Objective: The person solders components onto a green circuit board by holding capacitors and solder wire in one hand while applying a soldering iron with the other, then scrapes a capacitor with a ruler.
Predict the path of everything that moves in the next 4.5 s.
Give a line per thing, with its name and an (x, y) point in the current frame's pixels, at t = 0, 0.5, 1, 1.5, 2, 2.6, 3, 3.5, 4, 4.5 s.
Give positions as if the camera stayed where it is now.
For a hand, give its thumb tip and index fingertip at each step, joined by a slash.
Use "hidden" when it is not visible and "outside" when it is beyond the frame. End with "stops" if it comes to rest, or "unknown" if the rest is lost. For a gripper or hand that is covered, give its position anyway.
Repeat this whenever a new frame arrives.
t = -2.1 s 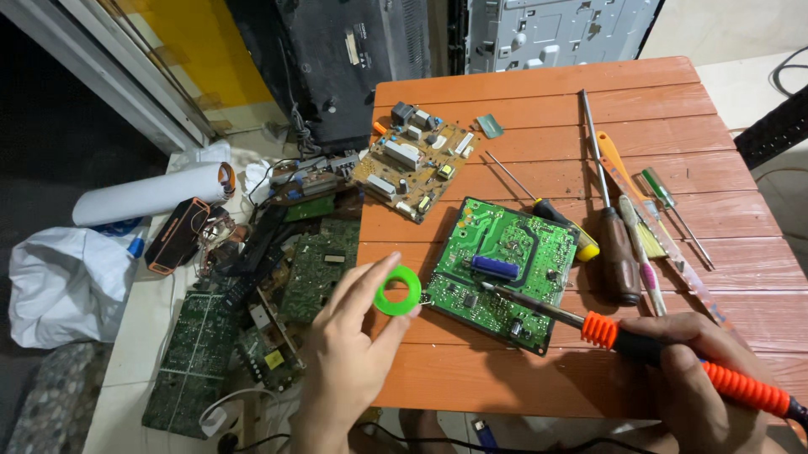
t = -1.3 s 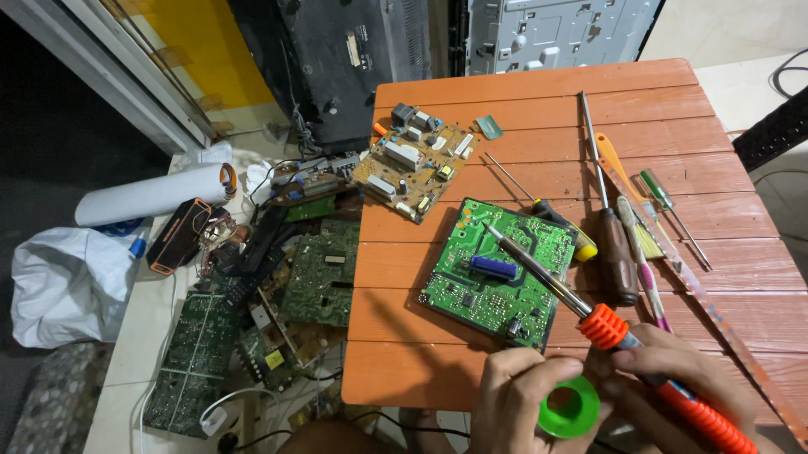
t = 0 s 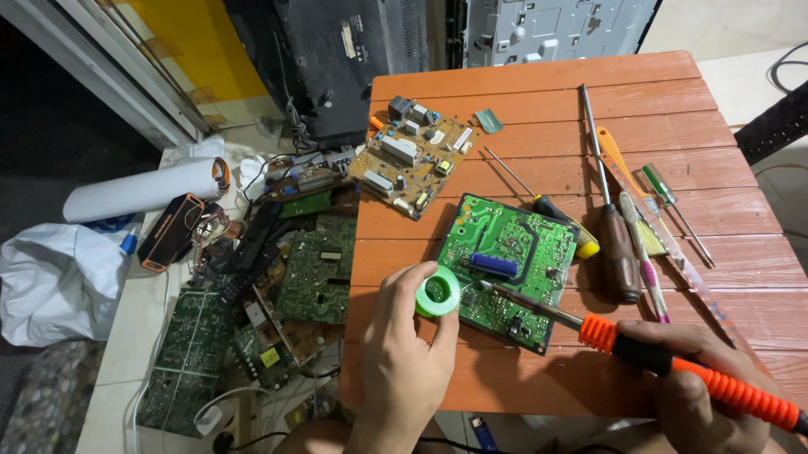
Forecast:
green solder wire spool: (437, 291) (438, 290) (436, 290) (437, 289) (438, 288) (446, 285) (451, 286) (420, 284) (379, 274) (379, 280)
left hand: (448, 301)/(433, 268) (450, 301)/(434, 268) (448, 300)/(434, 266) (449, 300)/(434, 266) (449, 300)/(434, 264) (457, 298)/(442, 262) (460, 299)/(448, 261) (433, 290)/(409, 258) (389, 286)/(369, 249) (420, 313)/(419, 252)
right hand: (678, 371)/(635, 329) (686, 357)/(631, 318) (682, 349)/(622, 312) (688, 351)/(630, 316) (690, 356)/(629, 316) (689, 347)/(627, 317) (684, 343)/(632, 313) (670, 338)/(629, 313) (675, 346)/(627, 318) (676, 344)/(627, 317)

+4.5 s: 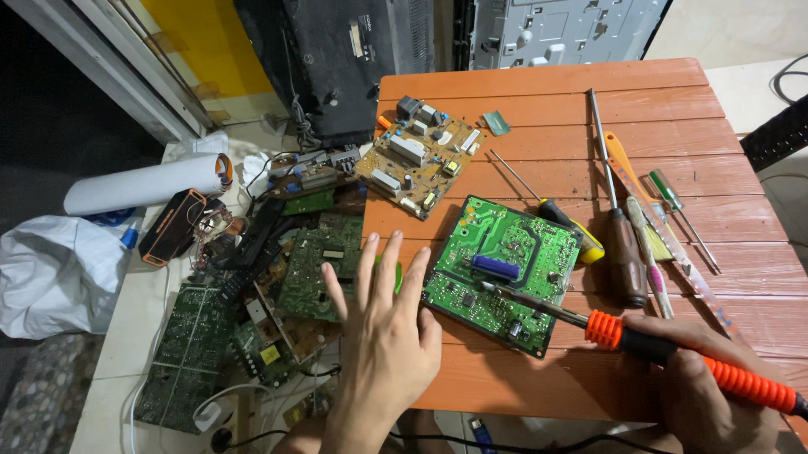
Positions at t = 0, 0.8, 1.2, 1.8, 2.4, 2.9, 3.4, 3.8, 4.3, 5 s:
orange and black soldering iron: (635, 342) (679, 347) (699, 342) (666, 222) (623, 351) (608, 363) (674, 390) (594, 404) (586, 401) (591, 398)
green circuit board with blue capacitor: (504, 272) (516, 267) (545, 276) (557, 239) (534, 289) (541, 285) (518, 235) (503, 225) stops
left hand: (425, 313)/(425, 252) (445, 303)/(440, 275) (471, 312)/(465, 302) (499, 294)/(492, 275) (493, 328)/(504, 338) (479, 321)/(471, 324) (493, 316)/(469, 301) (491, 305)/(465, 294) stops
right hand: (681, 350)/(631, 322) (741, 386)/(690, 338) (723, 392)/(703, 328) (629, 256)/(649, 205) (593, 371)/(606, 347) (612, 394)/(597, 362) (687, 442)/(667, 383) (606, 448)/(594, 402) (594, 446)/(583, 396) (599, 445)/(588, 391)

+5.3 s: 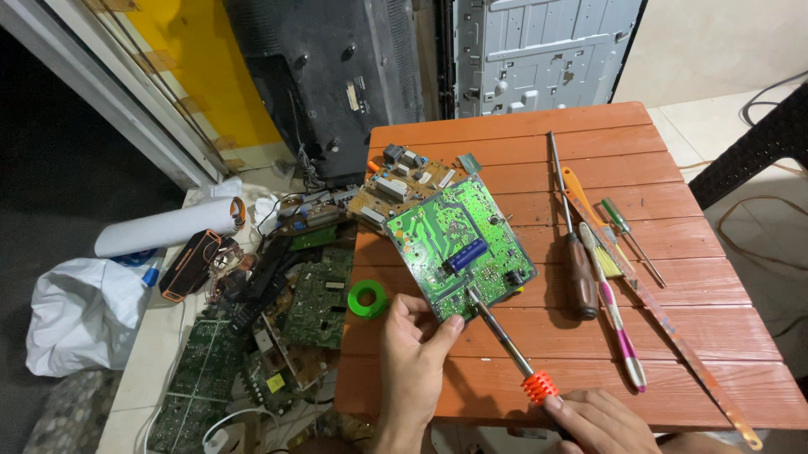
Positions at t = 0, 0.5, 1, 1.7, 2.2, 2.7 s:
orange and black soldering iron: (553, 406) (552, 407) (553, 407) (556, 409) (565, 407) (598, 389)
green circuit board with blue capacitor: (462, 250) (459, 248) (457, 248) (459, 247) (461, 246) (475, 269)
left hand: (461, 319)/(436, 309) (459, 318)/(436, 311) (459, 317)/(436, 312) (460, 319)/(437, 313) (462, 317)/(439, 310) (450, 333)/(425, 306)
right hand: (557, 439)/(551, 399) (559, 447)/(550, 401) (559, 445)/(552, 398) (564, 449)/(552, 403) (576, 446)/(566, 401) (606, 412)/(583, 380)

